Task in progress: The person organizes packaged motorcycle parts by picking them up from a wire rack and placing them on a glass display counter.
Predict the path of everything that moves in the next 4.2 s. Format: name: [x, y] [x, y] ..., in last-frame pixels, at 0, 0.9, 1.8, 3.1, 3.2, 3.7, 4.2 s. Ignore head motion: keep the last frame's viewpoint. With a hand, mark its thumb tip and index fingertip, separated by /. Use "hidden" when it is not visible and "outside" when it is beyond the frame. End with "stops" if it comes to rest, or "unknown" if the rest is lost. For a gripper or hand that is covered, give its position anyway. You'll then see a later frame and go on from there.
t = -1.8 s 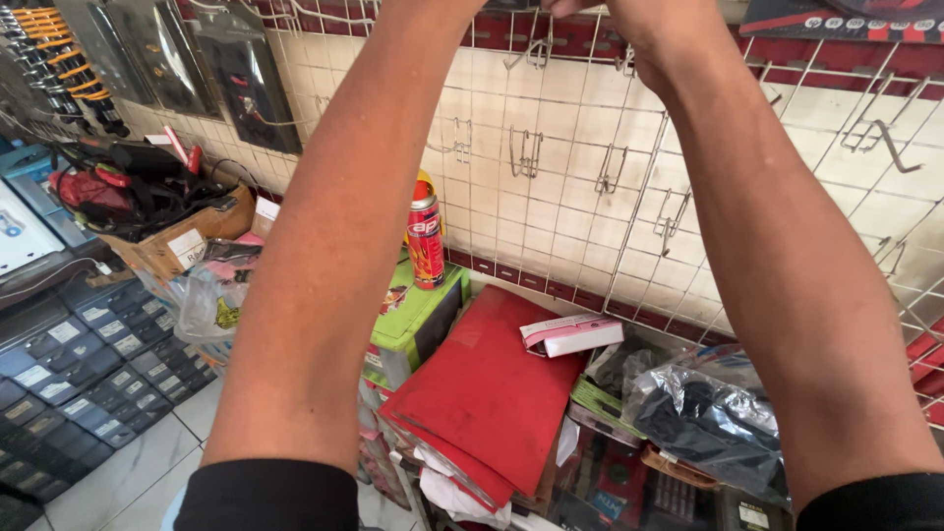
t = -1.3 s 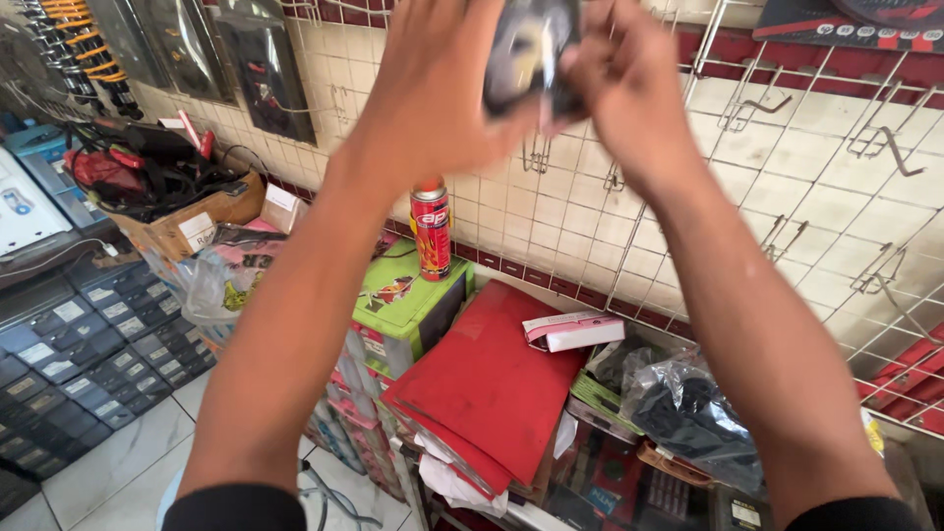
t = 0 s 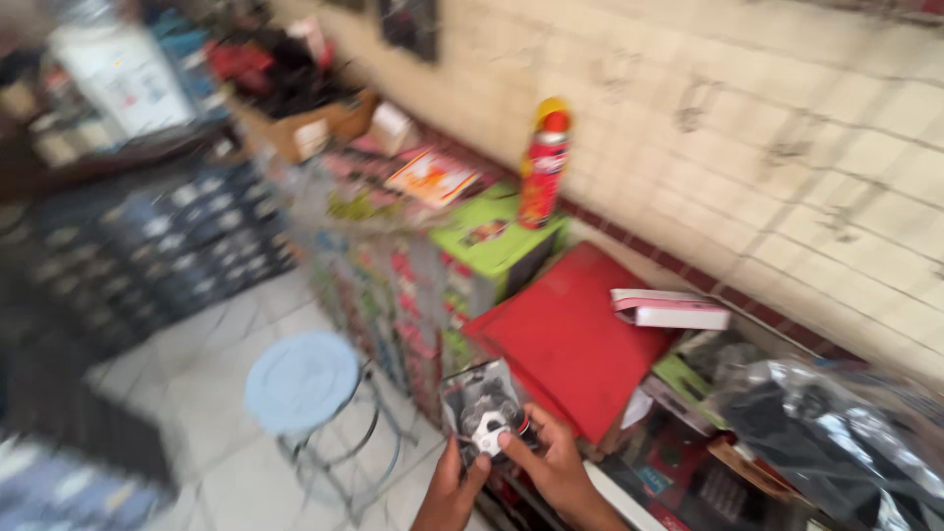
grey blister pack with silver hook part: [485, 412] outside outside hidden hidden hidden hidden
left hand: [485, 452]/[478, 413] outside outside unknown
right hand: [502, 437]/[500, 422] outside outside unknown

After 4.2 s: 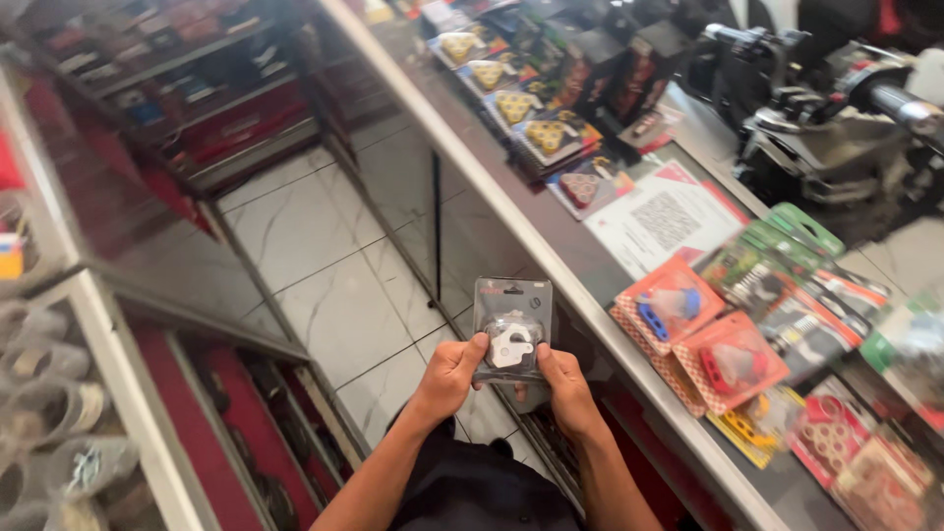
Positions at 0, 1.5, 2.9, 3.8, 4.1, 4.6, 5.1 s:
grey blister pack with silver hook part: [512, 330] [291, 203] outside outside outside outside outside
left hand: [481, 338]/[496, 370] [266, 215]/[295, 244] outside/[236, 30] outside outside outside outside
right hand: [545, 346]/[514, 369] [319, 212]/[317, 250] outside/[250, 9] outside outside outside outside

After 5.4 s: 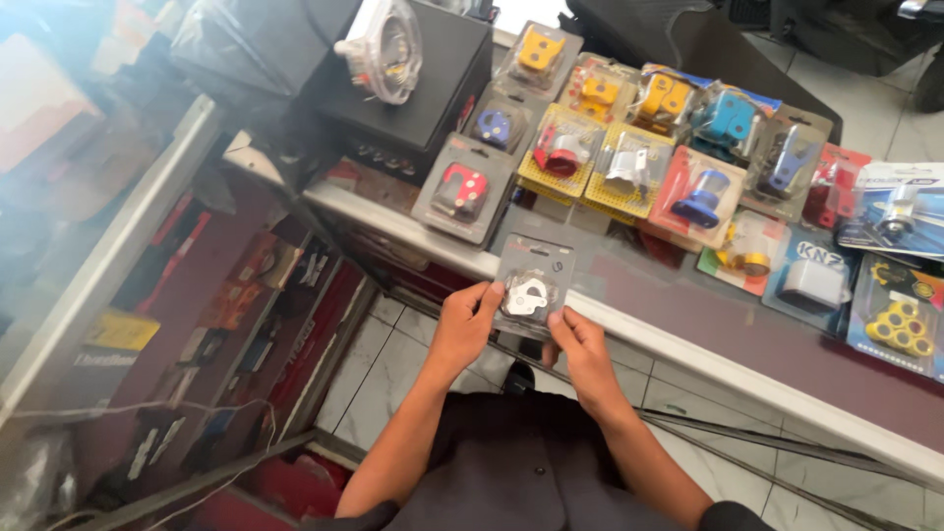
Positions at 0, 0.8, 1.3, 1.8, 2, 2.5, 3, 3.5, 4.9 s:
grey blister pack with silver hook part: [531, 285] [530, 266] [530, 250] [526, 240] [524, 233] stops
left hand: [501, 283]/[504, 303] [506, 271]/[499, 277] [496, 293]/[504, 255] [486, 280]/[491, 257] [488, 279]/[490, 253] [495, 279]/[492, 254] [497, 279]/[496, 254] [496, 278]/[497, 253] [611, 365]/[630, 355]
right hand: [554, 315]/[536, 328] [535, 314]/[554, 318] [534, 298]/[551, 309] [530, 287]/[548, 304] [527, 279]/[546, 297] [527, 278]/[546, 294] [527, 276]/[546, 290] [529, 272]/[548, 286] [631, 384]/[653, 374]

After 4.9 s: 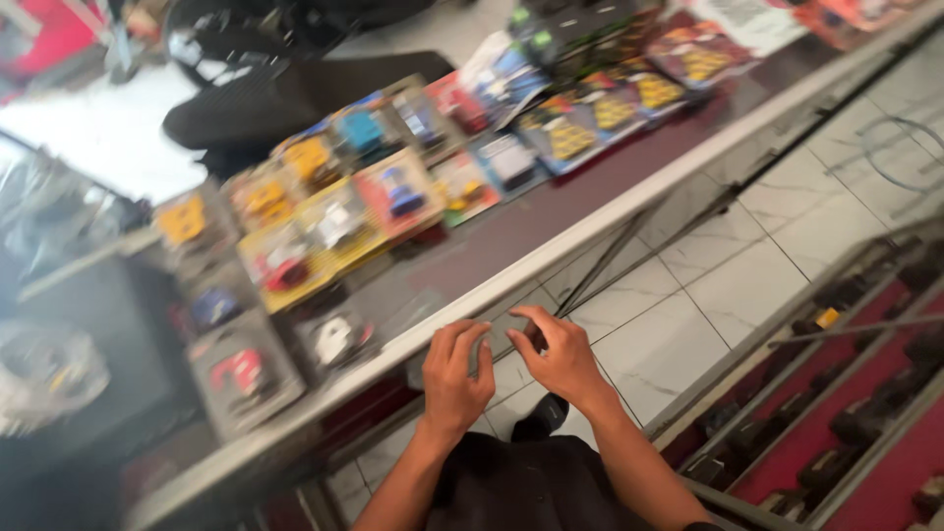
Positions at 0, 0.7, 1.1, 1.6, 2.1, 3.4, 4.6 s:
left hand: [485, 341]/[484, 324] [784, 317]/[802, 285] [919, 325]/outside outside outside outside outside
right hand: [509, 334]/[511, 313] [797, 322]/[806, 300] [929, 342]/[943, 326] outside outside outside outside

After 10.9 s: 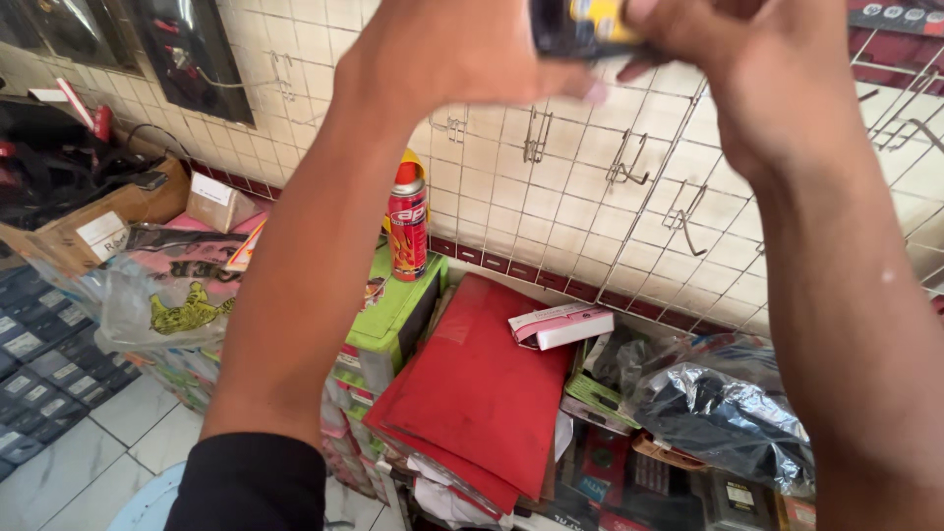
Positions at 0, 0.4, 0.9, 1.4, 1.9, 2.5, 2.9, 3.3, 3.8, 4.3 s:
black blister pack with silver clamp and yellow label: [593, 24] [547, 138] [515, 244] [408, 385] outside outside outside outside hidden hidden
right hand: [645, 17]/outside [553, 181]/[586, 90] [534, 304]/[557, 214] [434, 444]/[436, 365] outside outside outside outside unknown

